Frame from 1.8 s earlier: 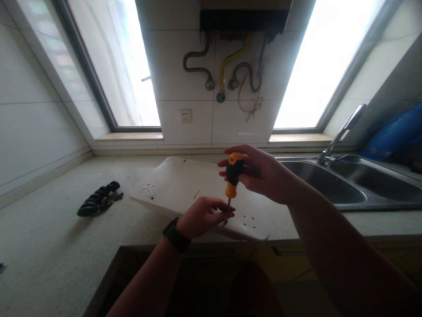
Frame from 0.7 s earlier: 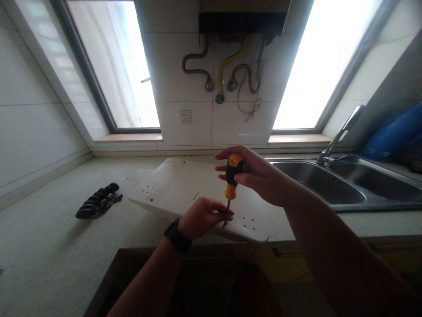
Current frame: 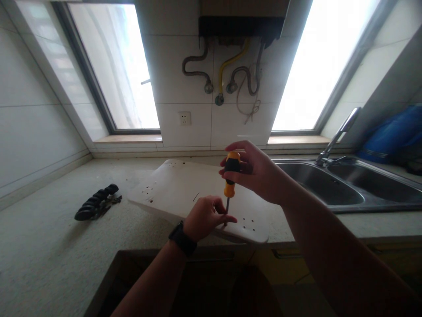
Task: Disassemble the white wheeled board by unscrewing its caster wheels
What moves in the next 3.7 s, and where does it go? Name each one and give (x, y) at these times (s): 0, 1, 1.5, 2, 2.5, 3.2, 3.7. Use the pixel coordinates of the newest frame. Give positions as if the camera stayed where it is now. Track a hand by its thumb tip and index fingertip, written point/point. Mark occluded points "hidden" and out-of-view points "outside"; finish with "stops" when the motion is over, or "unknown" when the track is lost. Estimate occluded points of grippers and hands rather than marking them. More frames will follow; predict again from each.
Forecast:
orange and black screwdriver: (231, 179) (233, 178) (231, 178) (232, 179) (260, 167) (277, 201) (275, 215)
small dark screw: (225, 225) (225, 224) (226, 223) (225, 224) (225, 224) (227, 221) (179, 199)
left hand: (239, 222)/(224, 217) (240, 218)/(224, 213) (235, 217)/(234, 217) (239, 217)/(220, 214) (229, 231)/(229, 212) (231, 223)/(226, 221) (173, 204)/(176, 199)
right hand: (225, 176)/(227, 153) (226, 173)/(222, 152) (226, 175)/(227, 152) (225, 173)/(223, 154) (266, 152)/(271, 142) (284, 191)/(284, 190) (272, 201)/(275, 198)

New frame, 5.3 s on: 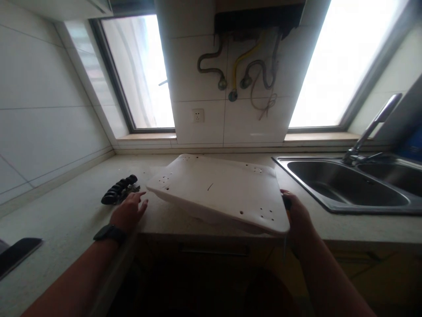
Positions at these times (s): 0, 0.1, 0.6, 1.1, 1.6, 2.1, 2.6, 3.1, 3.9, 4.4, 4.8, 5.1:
orange and black screwdriver: (286, 206) (287, 207) (315, 215) (333, 220) (321, 208) (324, 211) (329, 214) (330, 216) (340, 221) stops
white board with drilled holes: (216, 188) (216, 188) (215, 187) (214, 187) (214, 187) (214, 187) (214, 187) (214, 187) (214, 187) (214, 189) (214, 200) (217, 208)
left hand: (146, 200)/(145, 193) (151, 202)/(151, 194) (156, 205)/(157, 198) (157, 207)/(159, 201) (157, 208)/(159, 201) (157, 208)/(159, 201) (159, 207)/(158, 200) (155, 204)/(151, 194) (174, 212)/(181, 195) (169, 209)/(179, 196) (175, 219)/(179, 204) (182, 234)/(187, 217)

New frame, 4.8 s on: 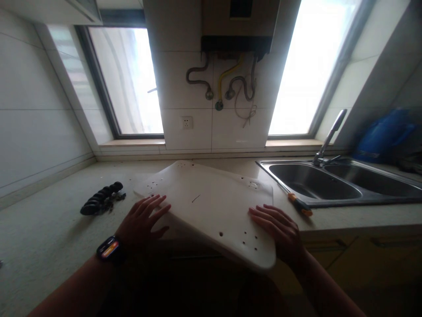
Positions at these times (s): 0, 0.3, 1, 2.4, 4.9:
white board with drilled holes: (204, 201) (207, 208) (212, 202) (229, 182) (225, 219)
white scalloped trim rail: hidden hidden hidden (225, 202) (194, 231)
white scalloped trim rail: hidden hidden hidden (229, 169) (243, 191)
left hand: (165, 223)/(170, 206) (173, 237)/(178, 218) (177, 238)/(169, 209) (193, 171)/(206, 145) (195, 211)/(192, 215)
right hand: (264, 228)/(251, 220) (267, 241)/(255, 237) (274, 222)/(269, 213) (267, 185)/(277, 181) (265, 243)/(271, 259)

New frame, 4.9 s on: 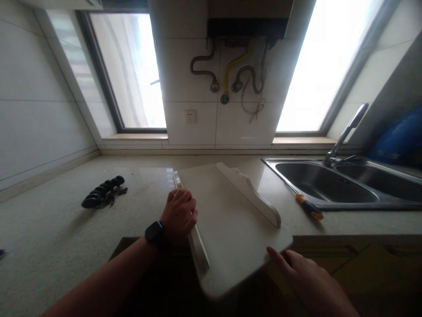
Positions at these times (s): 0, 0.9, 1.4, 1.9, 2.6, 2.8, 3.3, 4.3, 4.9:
white board with drilled holes: (228, 220) (216, 204) (203, 193) (208, 186) stops
white scalloped trim rail: (194, 231) (196, 222) (195, 217) (204, 206) (202, 204) (202, 203) (203, 194) (203, 192) (204, 191)
white scalloped trim rail: (248, 191) (226, 176) (209, 170) (208, 165) stops
left hand: (197, 210)/(193, 214) (210, 216)/(208, 203) (204, 218)/(213, 192) (164, 202)/(165, 196) (159, 205)/(161, 199) (159, 204)/(161, 198) (160, 190)/(161, 186) (163, 188)/(165, 190) (160, 188)/(161, 183)
right hand: (270, 248)/(276, 264) (243, 237)/(235, 225) (246, 209)/(238, 202) (252, 189)/(251, 187) (242, 215)/(249, 211) (242, 213)/(249, 210) (244, 207)/(249, 206) (246, 200)/(244, 193) (248, 197)/(247, 194)

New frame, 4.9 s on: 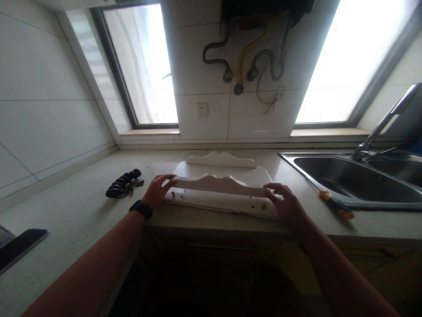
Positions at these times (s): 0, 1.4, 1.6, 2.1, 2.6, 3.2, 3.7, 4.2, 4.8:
white board with drilled holes: (221, 180) (221, 180) (221, 180) (221, 180) (221, 180) (221, 180) (219, 180) (217, 192) (217, 192)
white scalloped trim rail: (218, 185) (219, 182) (220, 181) (221, 181) (217, 186) (217, 188) (216, 190) (219, 208) (219, 208)
left hand: (175, 181)/(176, 177) (177, 181)/(178, 176) (177, 179)/(179, 174) (177, 179)/(178, 175) (175, 180)/(177, 182) (173, 180)/(176, 184) (170, 184)/(175, 188) (174, 175)/(174, 175) (184, 171)/(184, 165)
right hand: (265, 192)/(264, 188) (268, 189)/(267, 185) (271, 188)/(270, 183) (271, 187)/(271, 183) (265, 192)/(261, 188) (267, 194)/(261, 194) (269, 196)/(261, 190) (269, 181)/(265, 179) (250, 169)/(251, 165)

